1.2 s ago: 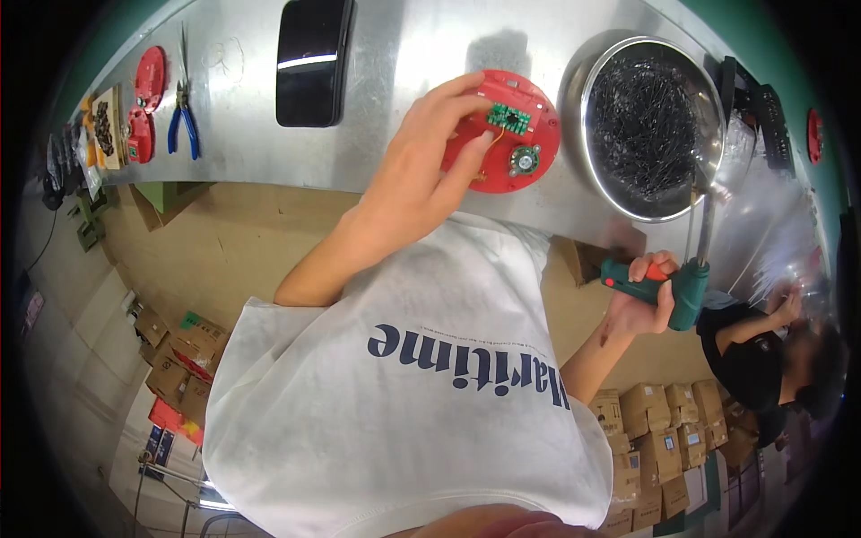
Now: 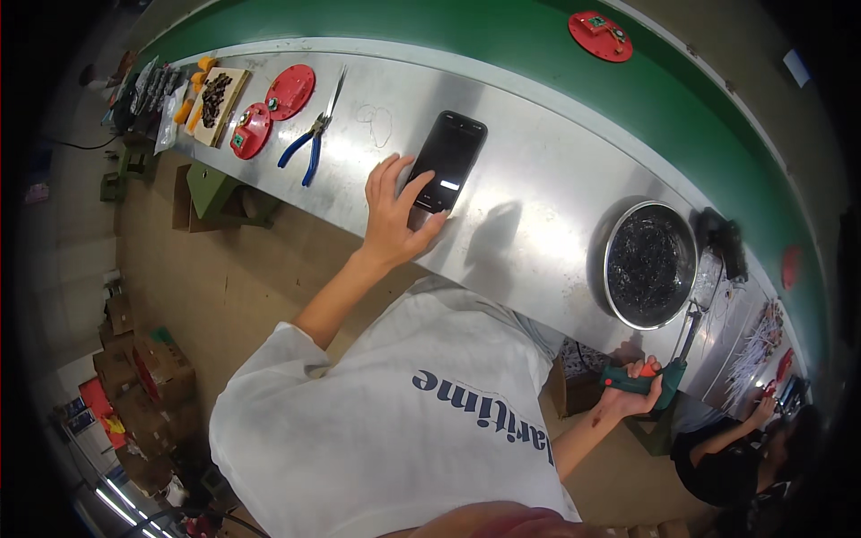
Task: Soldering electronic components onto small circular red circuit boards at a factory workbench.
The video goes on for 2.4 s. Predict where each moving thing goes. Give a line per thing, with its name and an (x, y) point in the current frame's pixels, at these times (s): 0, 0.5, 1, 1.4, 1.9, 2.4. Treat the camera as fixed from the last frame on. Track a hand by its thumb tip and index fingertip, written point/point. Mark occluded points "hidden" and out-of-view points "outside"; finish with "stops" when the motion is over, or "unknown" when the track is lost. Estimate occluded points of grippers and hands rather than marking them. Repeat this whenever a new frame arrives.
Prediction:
green soldering gun: (667, 378) (668, 380) (671, 368) (673, 346) (672, 343) (679, 350)
left hand: (442, 213)/(434, 174) (440, 216)/(431, 185) (434, 202)/(429, 181) (430, 197)/(425, 179) stops
right hand: (659, 377)/(655, 362) (664, 378)/(658, 364) (671, 360)/(668, 348) (672, 348)/(667, 335) (672, 347)/(651, 350) (669, 366)/(652, 372)

